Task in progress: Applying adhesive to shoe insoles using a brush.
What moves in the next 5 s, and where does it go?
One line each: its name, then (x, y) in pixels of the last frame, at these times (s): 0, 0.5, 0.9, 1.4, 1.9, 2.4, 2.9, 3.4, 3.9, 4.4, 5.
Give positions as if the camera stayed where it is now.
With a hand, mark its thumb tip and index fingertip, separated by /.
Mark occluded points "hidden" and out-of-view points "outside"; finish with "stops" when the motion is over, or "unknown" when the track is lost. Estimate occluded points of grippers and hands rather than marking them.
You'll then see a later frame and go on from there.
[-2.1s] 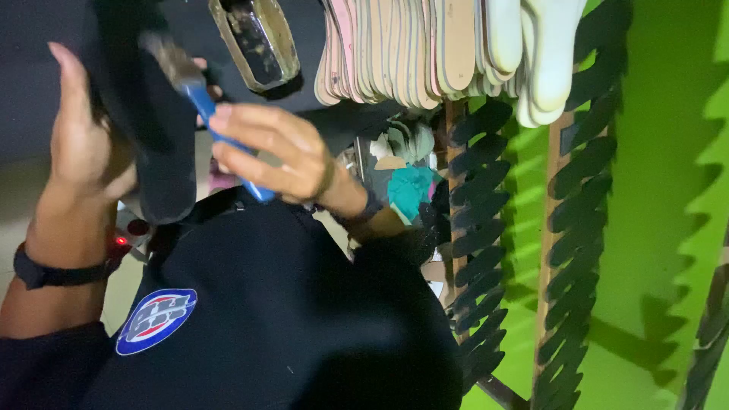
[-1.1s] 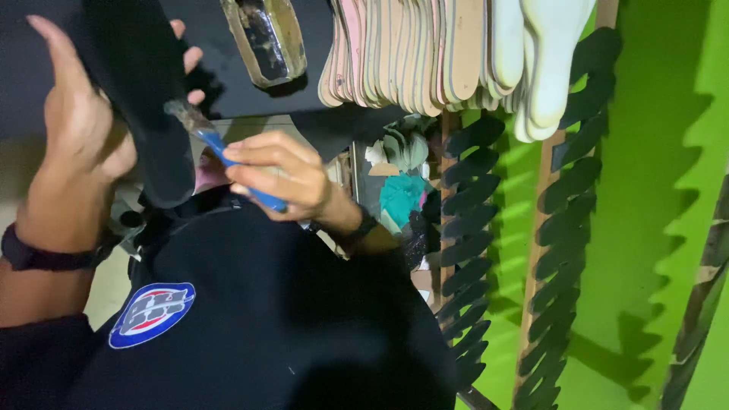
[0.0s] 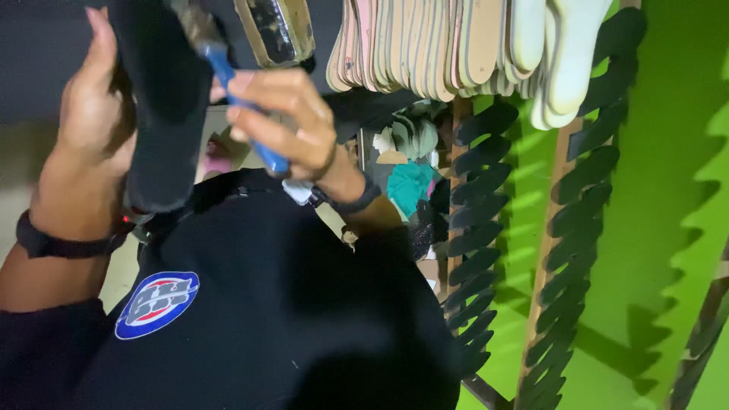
blue-handled brush: (230, 83) (262, 74) (201, 112) (195, 96) (239, 104) (199, 173) (188, 152) (156, 160) (15, 139) outside outside
black insole: (166, 85) (181, 86) (165, 82) (171, 81) (169, 84) (145, 64) (142, 60) (99, 58) outside outside outside
left hand: (87, 33)/(163, 47) (109, 33)/(205, 31) (92, 37)/(175, 37) (102, 43)/(170, 55) (101, 40)/(189, 31) (73, 36)/(163, 11) (69, 16)/(148, 11) (15, 18)/(117, 2) outside outside outside
right hand: (228, 131)/(231, 115) (283, 107)/(288, 89) (209, 169)/(210, 145) (203, 147)/(205, 128) (251, 129)/(258, 105) (211, 214)/(207, 201) (203, 199)/(200, 187) (184, 212)/(173, 201) (62, 203)/(45, 188) outside outside

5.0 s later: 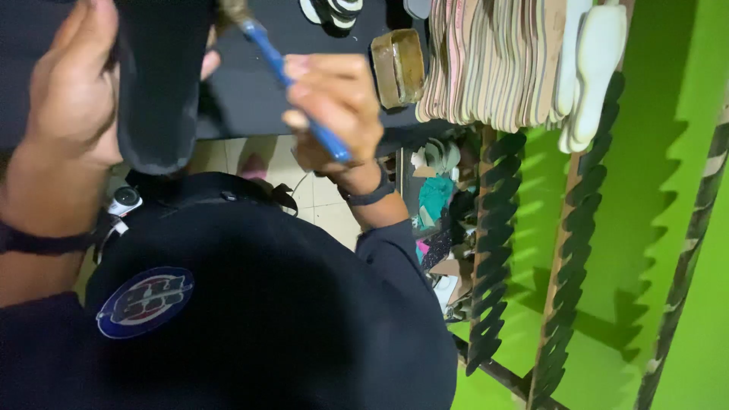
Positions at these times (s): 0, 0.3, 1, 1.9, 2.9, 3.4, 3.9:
blue-handled brush: (277, 68) (236, 173) (294, 144) (249, 184) (438, 100) (382, 110) hidden
black insole: (162, 51) (136, 46) (164, 48) (184, 52) (242, 60) (332, 132) (399, 187)
left hand: outside/(154, 29) (71, 0)/(138, 15) (96, 3)/(154, 29) (129, 20)/(183, 21) (213, 61)/(267, 59) unknown
right hand: (281, 110)/(297, 92) (253, 205)/(260, 187) (321, 182)/(328, 162) (263, 220)/(271, 203) (432, 103)/(445, 96) (376, 135)/(382, 120) (411, 234)/(452, 236)

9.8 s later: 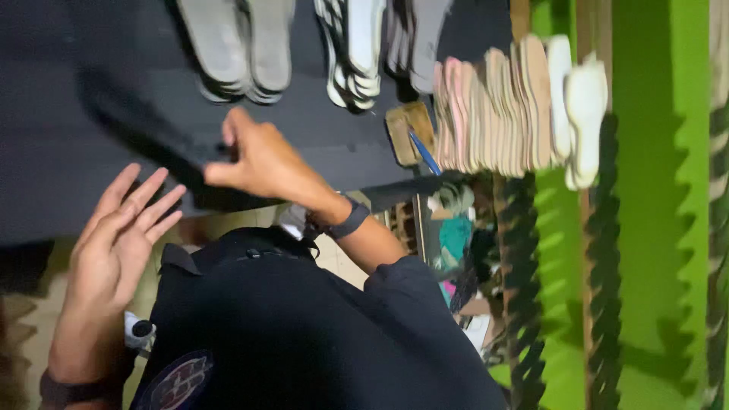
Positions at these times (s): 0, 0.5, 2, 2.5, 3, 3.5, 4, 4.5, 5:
blue-handled brush: (419, 146) (419, 146) (505, 148) (506, 156) (451, 191) (490, 155) (480, 185) (456, 190) (472, 169)
black insole: (154, 123) (282, 156) (436, 154) (435, 157) (420, 148) (432, 159) (433, 168) stops
left hand: (128, 206)/(140, 168) (272, 162)/(272, 149) (444, 145)/(449, 150) (444, 149)/(447, 158) (430, 142)/(436, 147) (445, 153)/(444, 153) (444, 160)/(434, 154) (447, 151)/(439, 148) (434, 147)/(443, 145)
right hand: (211, 166)/(238, 137) (338, 223)/(350, 189) (534, 165)/(530, 151) (532, 181)/(550, 167) (480, 210)/(498, 198) (513, 175)/(529, 162) (511, 198)/(514, 183) (476, 212)/(493, 202) (493, 193)/(504, 180)

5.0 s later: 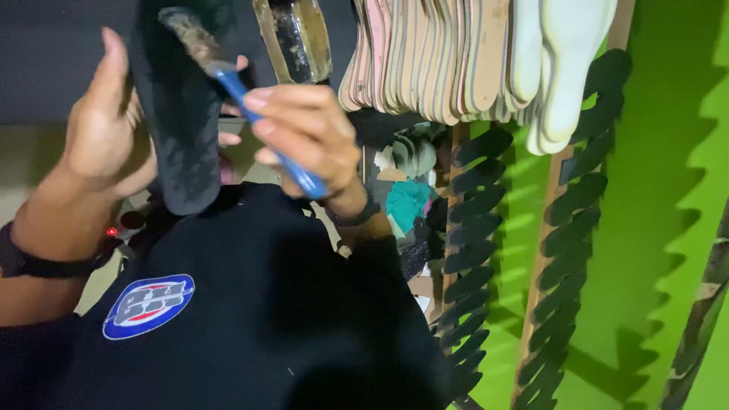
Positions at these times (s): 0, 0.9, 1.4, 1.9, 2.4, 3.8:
blue-handled brush: (243, 99) (267, 112) (282, 139) (294, 107) (304, 146) (245, 159)
black insole: (180, 85) (183, 89) (187, 94) (194, 96) (194, 106) (199, 104)
left hand: (96, 34)/(208, 46) (107, 54)/(215, 47) (117, 69)/(216, 44) (119, 79)/(223, 85) (108, 64)/(233, 67) (149, 70)/(232, 75)
right hand: (245, 152)/(256, 128) (263, 167)/(280, 143) (296, 167)/(294, 136) (278, 145)/(298, 122) (305, 173)/(316, 153) (242, 198)/(252, 181)

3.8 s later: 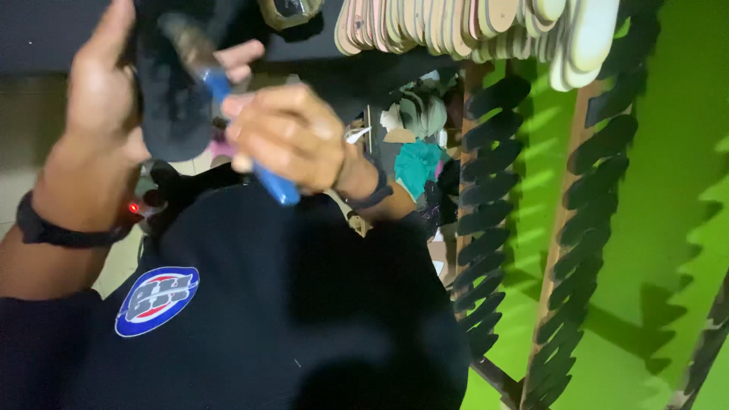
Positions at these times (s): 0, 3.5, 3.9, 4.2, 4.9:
blue-handled brush: (228, 105) hidden hidden outside outside
black insole: (177, 48) outside outside outside outside
left hand: (111, 1)/(213, 17) outside outside outside outside
right hand: (229, 153)/(237, 131) outside outside (188, 89)/(189, 44) outside

